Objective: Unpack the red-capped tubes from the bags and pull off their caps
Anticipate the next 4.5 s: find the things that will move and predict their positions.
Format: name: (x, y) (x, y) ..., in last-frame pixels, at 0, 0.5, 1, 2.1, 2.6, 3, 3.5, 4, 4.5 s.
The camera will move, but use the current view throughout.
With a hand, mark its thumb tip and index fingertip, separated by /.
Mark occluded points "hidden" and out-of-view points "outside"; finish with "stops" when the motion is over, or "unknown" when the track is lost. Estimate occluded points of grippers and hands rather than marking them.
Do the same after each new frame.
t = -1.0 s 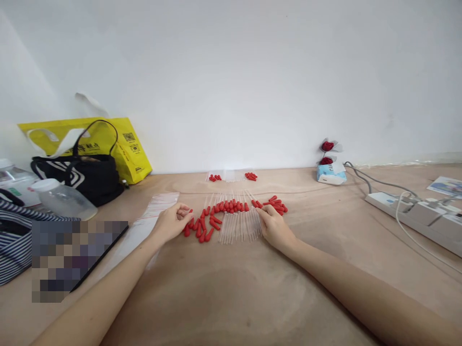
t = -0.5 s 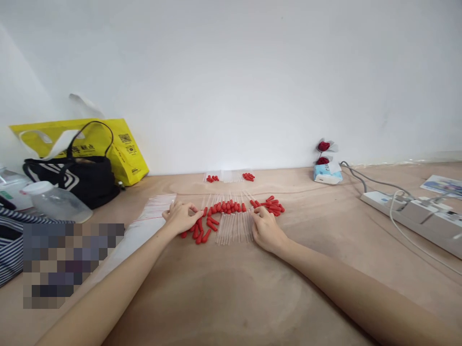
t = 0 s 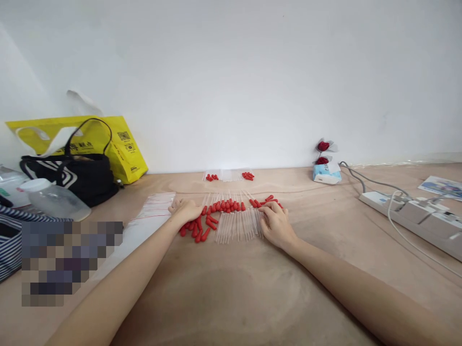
red rubber cap: (204, 210) (217, 228) (229, 241) hidden hidden hidden hidden hidden hidden
clear glass tube: (206, 199) (232, 226) (236, 240) (243, 221) (247, 220) hidden hidden hidden hidden
red rubber cap: (209, 210) (209, 210) (209, 210) (209, 210) (209, 210) (203, 212) (207, 206) (227, 238) (225, 241)
clear glass tube: hidden (207, 200) (207, 200) (207, 200) (207, 200) (208, 200) (217, 202) (235, 238) (235, 241)
left hand: (201, 206)/(195, 212) (218, 226)/(216, 230) (229, 240)/(234, 237) (195, 220)/(201, 215) (198, 220)/(194, 216) (206, 206)/(198, 214) (207, 209)/(202, 212) (229, 238)/(232, 233) (225, 240)/(227, 244)
right hand: (264, 217)/(257, 212) (245, 234)/(241, 219) (241, 242)/(236, 239) (251, 229)/(243, 222) (252, 218)/(248, 219) (249, 222)/(248, 223) (250, 215)/(249, 206) (241, 238)/(236, 234) (241, 240)/(241, 239)

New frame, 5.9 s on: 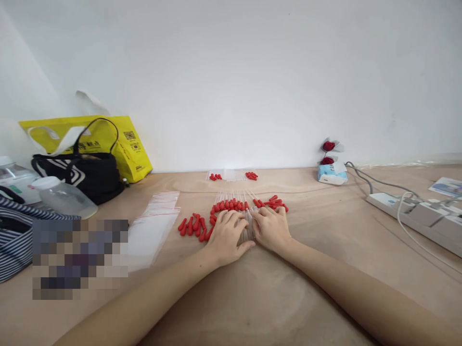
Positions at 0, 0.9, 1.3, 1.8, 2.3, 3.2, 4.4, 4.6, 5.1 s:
red rubber cap: (213, 210) hidden hidden (219, 206) (230, 240) (189, 223) hidden hidden hidden
clear glass tube: (217, 198) (217, 196) (220, 195) (228, 201) (239, 241) (254, 217) hidden hidden hidden
left hand: (253, 244)/(248, 231) (224, 201)/(216, 207) (223, 201)/(216, 207) (218, 210)/(213, 215) (232, 241)/(234, 238) (197, 219)/(199, 213) (217, 215)/(210, 217) (224, 206)/(215, 210) (215, 212)/(211, 215)
right hand: (256, 219)/(253, 219) (269, 207)/(267, 210) (268, 209)/(265, 210) (258, 218)/(255, 210) (242, 240)/(237, 239) (258, 220)/(252, 216) (251, 224)/(249, 227) (265, 230)/(262, 233) (263, 229)/(259, 226)

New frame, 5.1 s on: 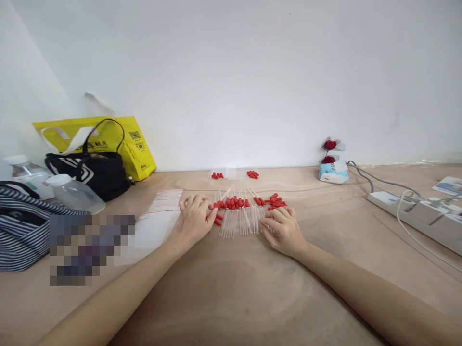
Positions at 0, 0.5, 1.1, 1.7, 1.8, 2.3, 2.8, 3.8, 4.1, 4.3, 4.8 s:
red rubber cap: (216, 205) (227, 230) (229, 235) (230, 238) (230, 238) (209, 223) hidden hidden hidden hidden hidden
clear glass tube: (225, 194) (238, 229) (237, 235) (237, 237) (237, 238) (247, 222) (238, 215) hidden hidden hidden hidden
red rubber cap: hidden hidden hidden hidden hidden (215, 206) (215, 206) (219, 205) (220, 204) (220, 204) (231, 235)
clear glass tube: hidden hidden hidden hidden hidden (217, 195) (217, 195) (224, 194) (226, 193) (230, 199) (239, 234)
left hand: (216, 208)/(213, 212) (225, 232)/(227, 226) (225, 233)/(225, 237) (221, 235)/(226, 241) (220, 235)/(227, 241) (206, 223)/(211, 221) (191, 212)/(188, 212) (232, 199)/(223, 205) (228, 196)/(223, 202) (222, 204)/(220, 208) (230, 236)/(233, 231)
right hand: (262, 225)/(259, 223) (241, 229)/(238, 228) (240, 234)/(240, 235) (242, 237)/(240, 236) (243, 237)/(241, 237) (256, 227)/(250, 223) (243, 216)/(241, 217) (231, 243)/(235, 229) (240, 235)/(240, 228) (245, 231)/(245, 222) (243, 236)/(239, 231)

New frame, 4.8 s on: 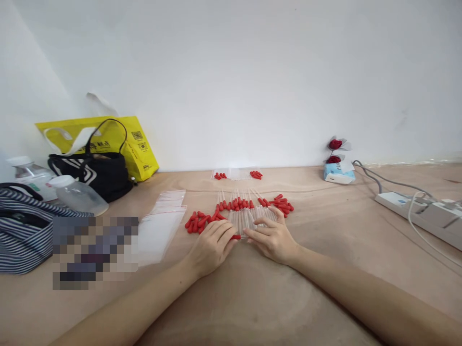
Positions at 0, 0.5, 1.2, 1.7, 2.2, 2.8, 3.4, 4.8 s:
red rubber cap: (236, 237) (225, 237) (198, 207) hidden hidden hidden hidden hidden
clear glass tube: (244, 236) (246, 235) (243, 217) hidden hidden hidden hidden hidden
red rubber cap: (218, 208) (218, 208) (218, 208) (218, 208) (225, 218) (237, 238) (235, 239) (197, 205)
clear glass tube: (219, 197) (219, 197) (219, 197) (219, 197) (228, 211) (246, 237) (243, 239) (254, 217)
left hand: (235, 239)/(238, 233) (222, 235)/(228, 238) (201, 209)/(198, 206) (214, 200)/(209, 205) unknown
right hand: (248, 238)/(243, 233) (256, 235)/(252, 234) (248, 217)/(247, 221) (229, 234)/(238, 228) (233, 236)/(241, 229) (250, 238)/(246, 226) (249, 241)/(245, 237) (256, 216)/(252, 217)

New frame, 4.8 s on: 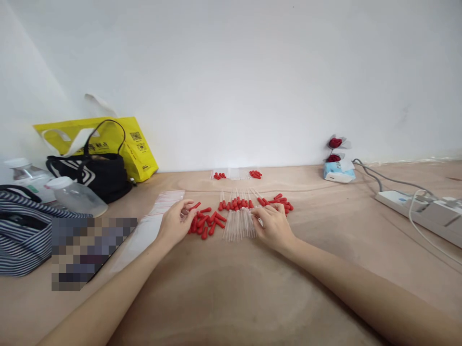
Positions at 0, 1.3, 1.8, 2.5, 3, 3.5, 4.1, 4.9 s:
red rubber cap: (221, 207) hidden (236, 232) (241, 235) (240, 240) (233, 235) (209, 206) hidden
clear glass tube: (221, 196) hidden (249, 227) (247, 235) (247, 240) (250, 235) (259, 217) hidden
clear glass tube: hidden hidden (224, 194) (224, 194) (224, 194) (224, 194) (224, 194) (236, 203)
right hand: (255, 216)/(251, 218) (240, 232)/(243, 220) (258, 235)/(258, 220) (251, 236)/(251, 234) (252, 239)/(253, 239) (258, 235)/(258, 235) (261, 214)/(259, 216) (250, 224)/(253, 219)

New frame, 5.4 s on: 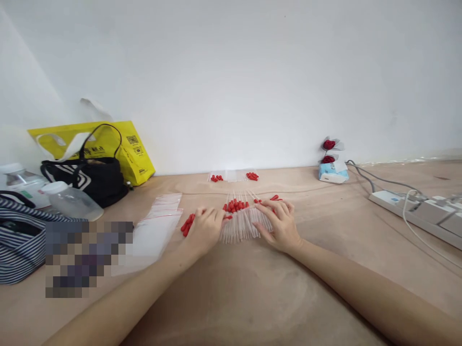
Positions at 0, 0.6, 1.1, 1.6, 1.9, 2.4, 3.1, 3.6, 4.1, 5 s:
red rubber cap: (228, 217) (237, 237) (235, 240) (208, 214) hidden hidden hidden hidden hidden hidden
clear glass tube: (241, 211) (244, 237) (243, 239) (265, 217) hidden hidden hidden hidden hidden hidden
red rubber cap: hidden (224, 208) (224, 208) (224, 208) (224, 208) (226, 216) (231, 232) (234, 233) (235, 238) (212, 202)
clear glass tube: hidden (226, 198) (226, 198) (226, 198) (226, 198) (231, 209) (242, 231) (241, 233) (242, 238) (270, 215)
left hand: (226, 217)/(223, 221) (236, 237)/(239, 236) (231, 238)/(234, 242) (208, 215)/(212, 212) (221, 204)/(212, 211) unknown
right hand: (257, 222)/(255, 209) (249, 237)/(246, 235) (249, 237)/(248, 236) (270, 218)/(263, 213) (273, 217)/(269, 216) (264, 217)/(262, 216) (250, 234)/(242, 221) (249, 234)/(238, 232) (249, 237)/(243, 238) (275, 211)/(270, 210)

